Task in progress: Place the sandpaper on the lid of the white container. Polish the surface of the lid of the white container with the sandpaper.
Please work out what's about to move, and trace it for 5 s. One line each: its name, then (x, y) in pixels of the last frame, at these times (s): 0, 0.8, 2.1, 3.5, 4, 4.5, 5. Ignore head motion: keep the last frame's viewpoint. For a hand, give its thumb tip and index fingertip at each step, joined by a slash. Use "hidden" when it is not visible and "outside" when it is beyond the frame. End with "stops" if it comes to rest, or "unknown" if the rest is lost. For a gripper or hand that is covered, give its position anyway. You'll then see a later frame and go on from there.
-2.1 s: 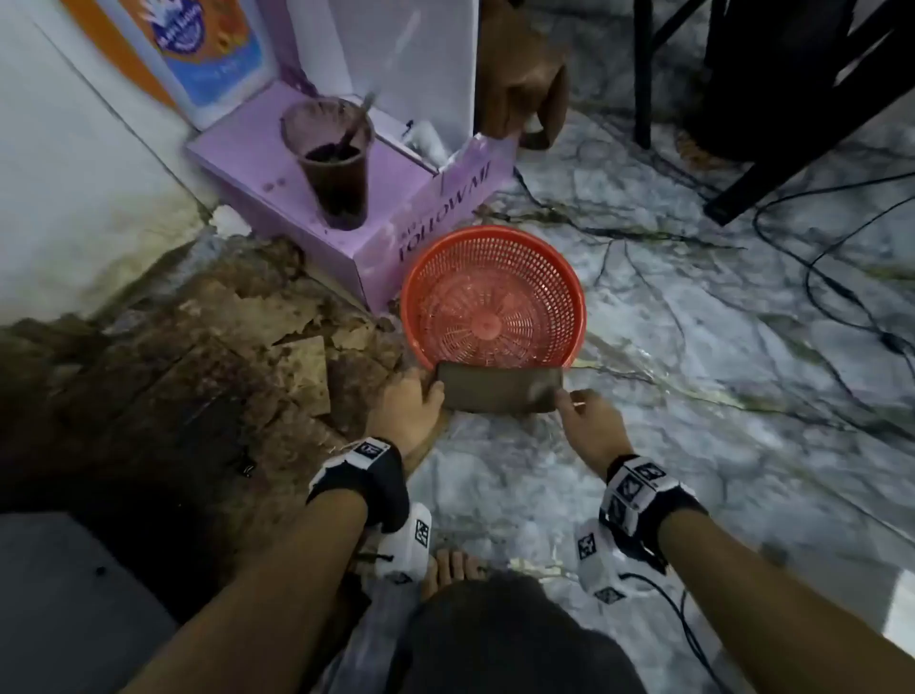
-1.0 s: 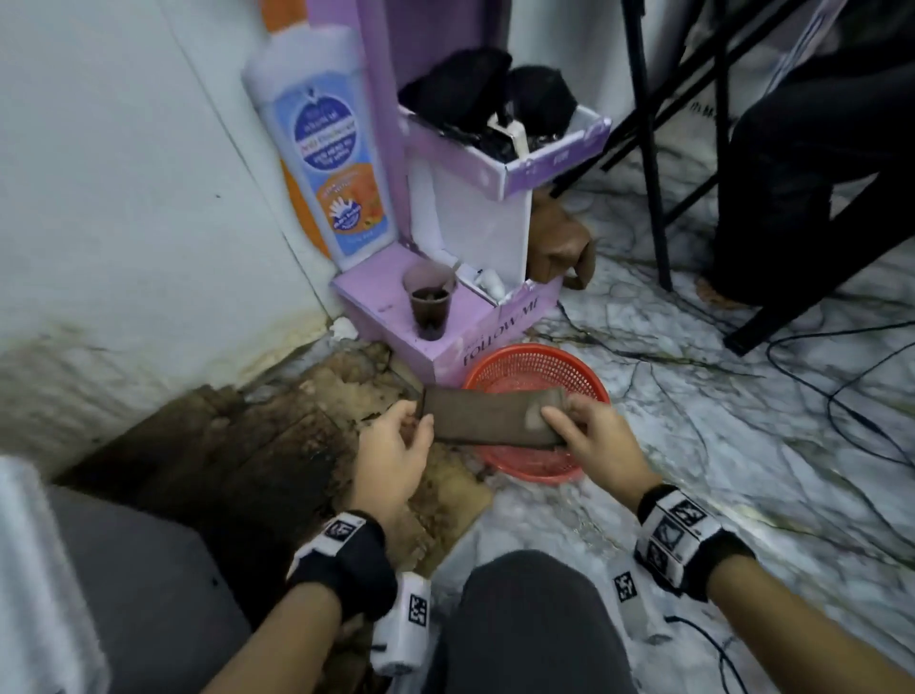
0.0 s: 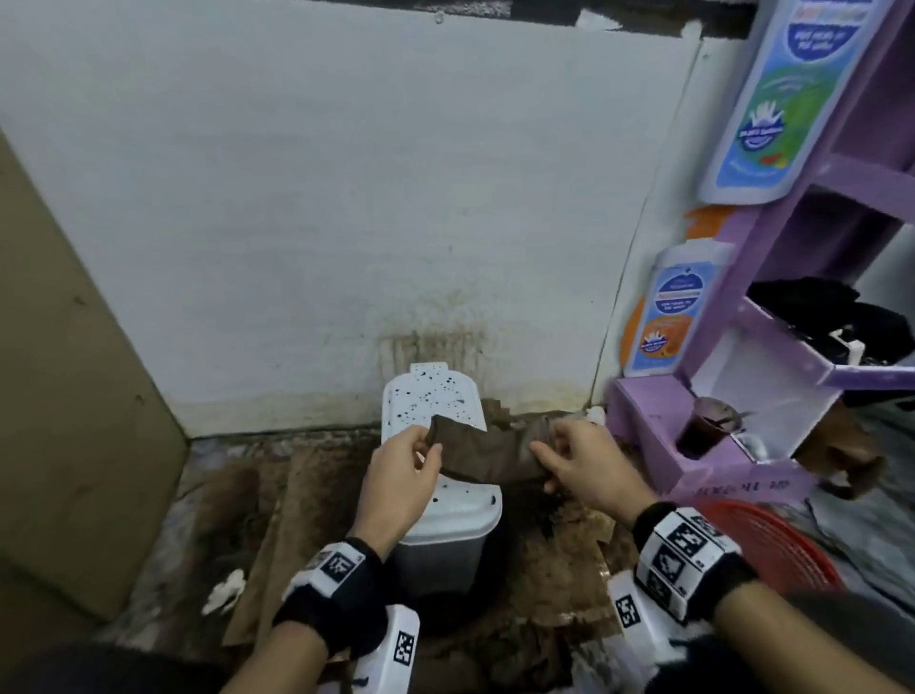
dark brown folded sandpaper: (490, 452) (468, 468) (468, 481) (467, 440) (469, 479) (465, 441) (466, 459)
left hand: (436, 443)/(439, 456) (455, 410)/(460, 405) (443, 527)/(384, 447) stops
right hand: (531, 443)/(558, 455) (492, 493)/(510, 489) (456, 483)/(463, 442) (449, 437)/(465, 403) (457, 481)/(468, 440) (448, 441)/(457, 405) (452, 458)/(459, 420)

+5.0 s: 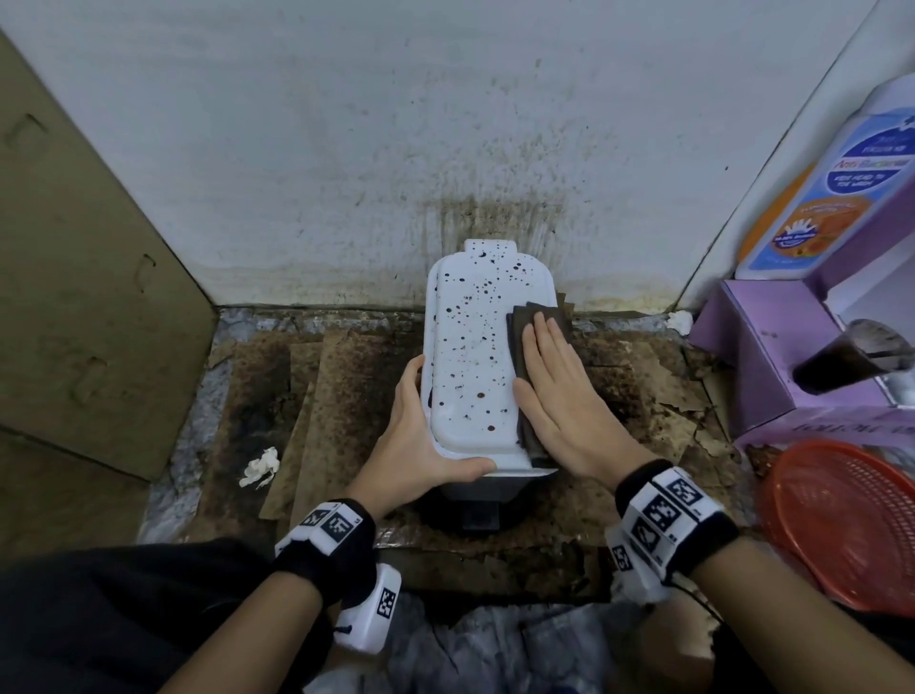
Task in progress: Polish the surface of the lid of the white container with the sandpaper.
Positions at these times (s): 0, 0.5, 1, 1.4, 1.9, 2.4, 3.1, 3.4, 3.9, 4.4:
dark brown folded sandpaper: (538, 384) (528, 292) (542, 366) (531, 303) (539, 340) (535, 321) (540, 394) (537, 414) (536, 331) (537, 400)
right hand: (519, 383)/(531, 328) (507, 288)/(518, 249) (521, 368)/(534, 316) (512, 303)/(521, 262) (516, 341)/(526, 294) (517, 320)/(526, 276) (519, 398)/(549, 339) (516, 422)/(555, 357) (514, 329)/(536, 286) (520, 406)/(525, 351)

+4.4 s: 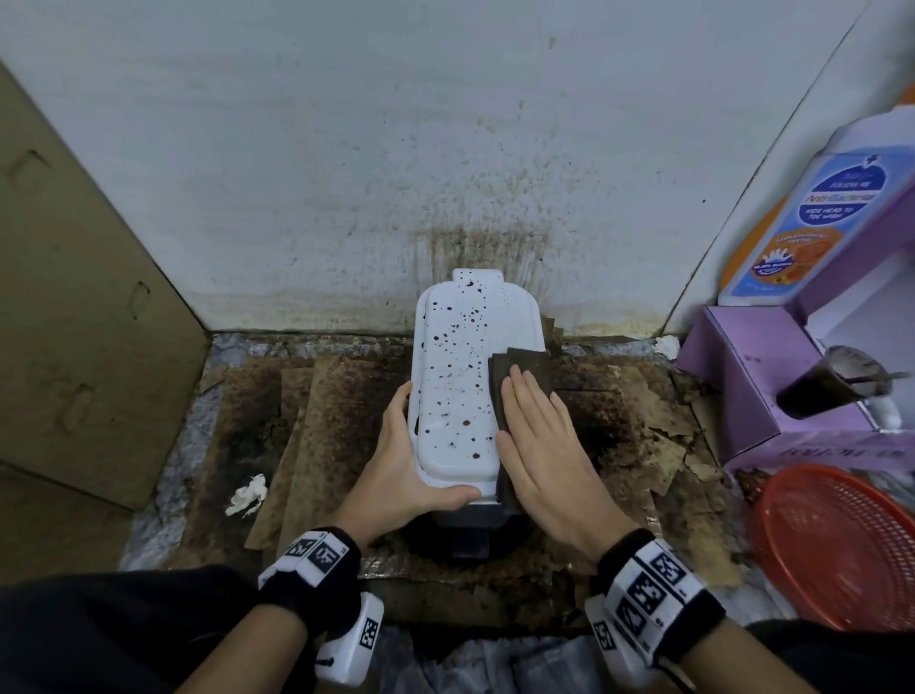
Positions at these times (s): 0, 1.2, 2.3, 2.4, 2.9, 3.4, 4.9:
dark brown folded sandpaper: (520, 428) (520, 390) (523, 394) (523, 402) (508, 316) (517, 344) (524, 406)
right hand: (504, 434)/(509, 380) (501, 393)/(506, 344) (505, 398)/(508, 348) (506, 405)/(510, 355) (490, 317)/(493, 280) (499, 350)/(504, 307) (503, 411)/(521, 356)

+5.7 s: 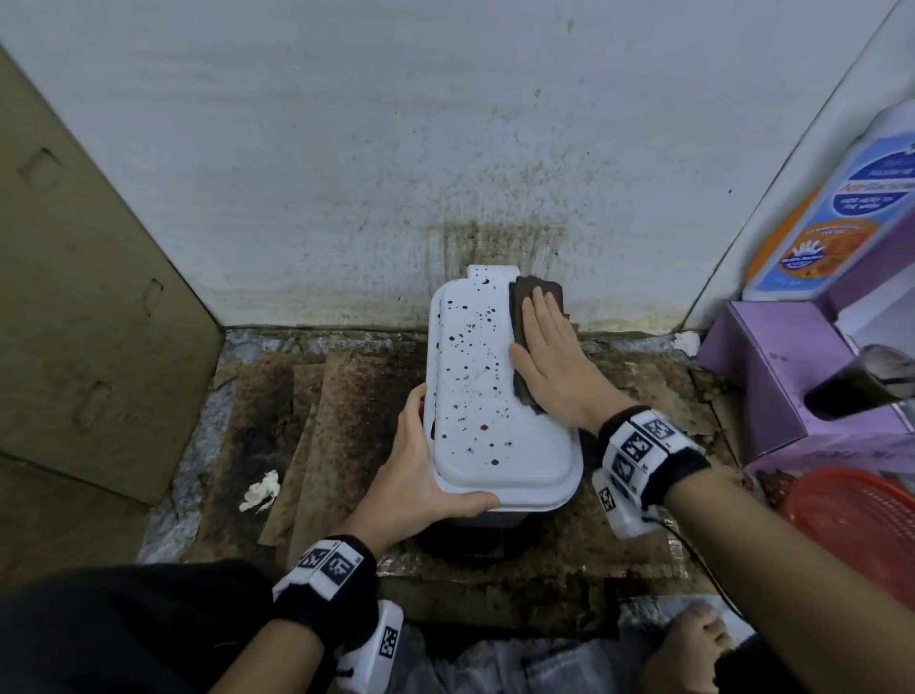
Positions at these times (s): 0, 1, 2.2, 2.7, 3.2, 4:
dark brown folded sandpaper: (536, 342) (537, 372) (470, 408) (468, 409) (465, 420) (453, 349)
left hand: (500, 496)/(434, 379) (500, 498)/(426, 377) (440, 420)/(417, 373) (520, 418)/(486, 363) (498, 422)/(483, 380) (481, 346)/(456, 304)
right hand: (513, 346)/(529, 301) (512, 374)/(526, 324) (512, 373)/(507, 341) (546, 382)/(559, 350) stops

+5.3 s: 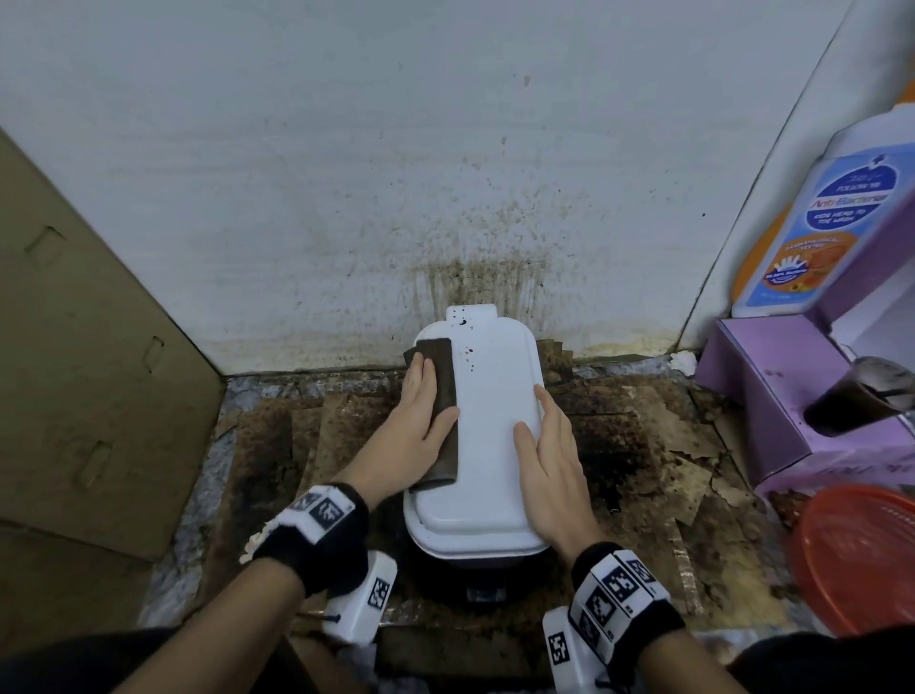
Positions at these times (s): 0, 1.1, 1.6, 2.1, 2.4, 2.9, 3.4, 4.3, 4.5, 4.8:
dark brown folded sandpaper: (433, 411) (431, 382) (432, 436) (424, 373) (421, 433) (444, 438) (451, 342) (446, 367) (445, 353) (434, 373)
left hand: (457, 410)/(428, 358) (450, 382)/(429, 341) (452, 430)/(428, 376) (444, 360)/(418, 323) (442, 428)/(415, 377) (467, 441)/(464, 384) (468, 335)/(458, 300) (461, 364)/(451, 323) (460, 346)/(444, 313) (457, 375)/(434, 331)

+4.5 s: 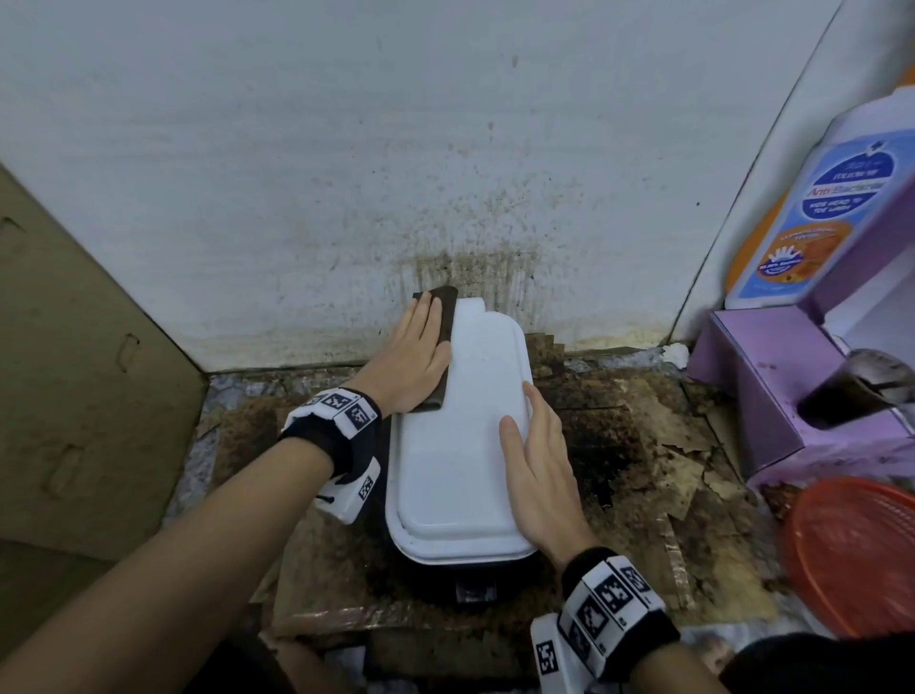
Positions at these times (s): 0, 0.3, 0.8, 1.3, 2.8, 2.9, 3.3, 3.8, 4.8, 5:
dark brown folded sandpaper: (430, 349) (418, 371) (419, 486) (420, 423) (457, 343) (454, 345) (461, 421) (463, 449) (491, 375) (495, 374)
left hand: (446, 342)/(430, 307) (442, 373)/(419, 327) (442, 487)/(412, 427) (449, 416)/(427, 365) (471, 341)/(465, 304) (475, 342)/(467, 306) (497, 427)/(490, 371) (427, 411)/(414, 362) (410, 434)/(402, 390) (413, 436)/(402, 391)
right hand: (508, 419)/(528, 381) (508, 419)/(527, 382) (511, 425)/(527, 387) (508, 421)/(528, 383) (509, 417)/(526, 380) (512, 416)/(526, 380) (523, 415)/(531, 382) (514, 413)/(533, 379) (466, 379)/(496, 329) (470, 380)/(501, 330)

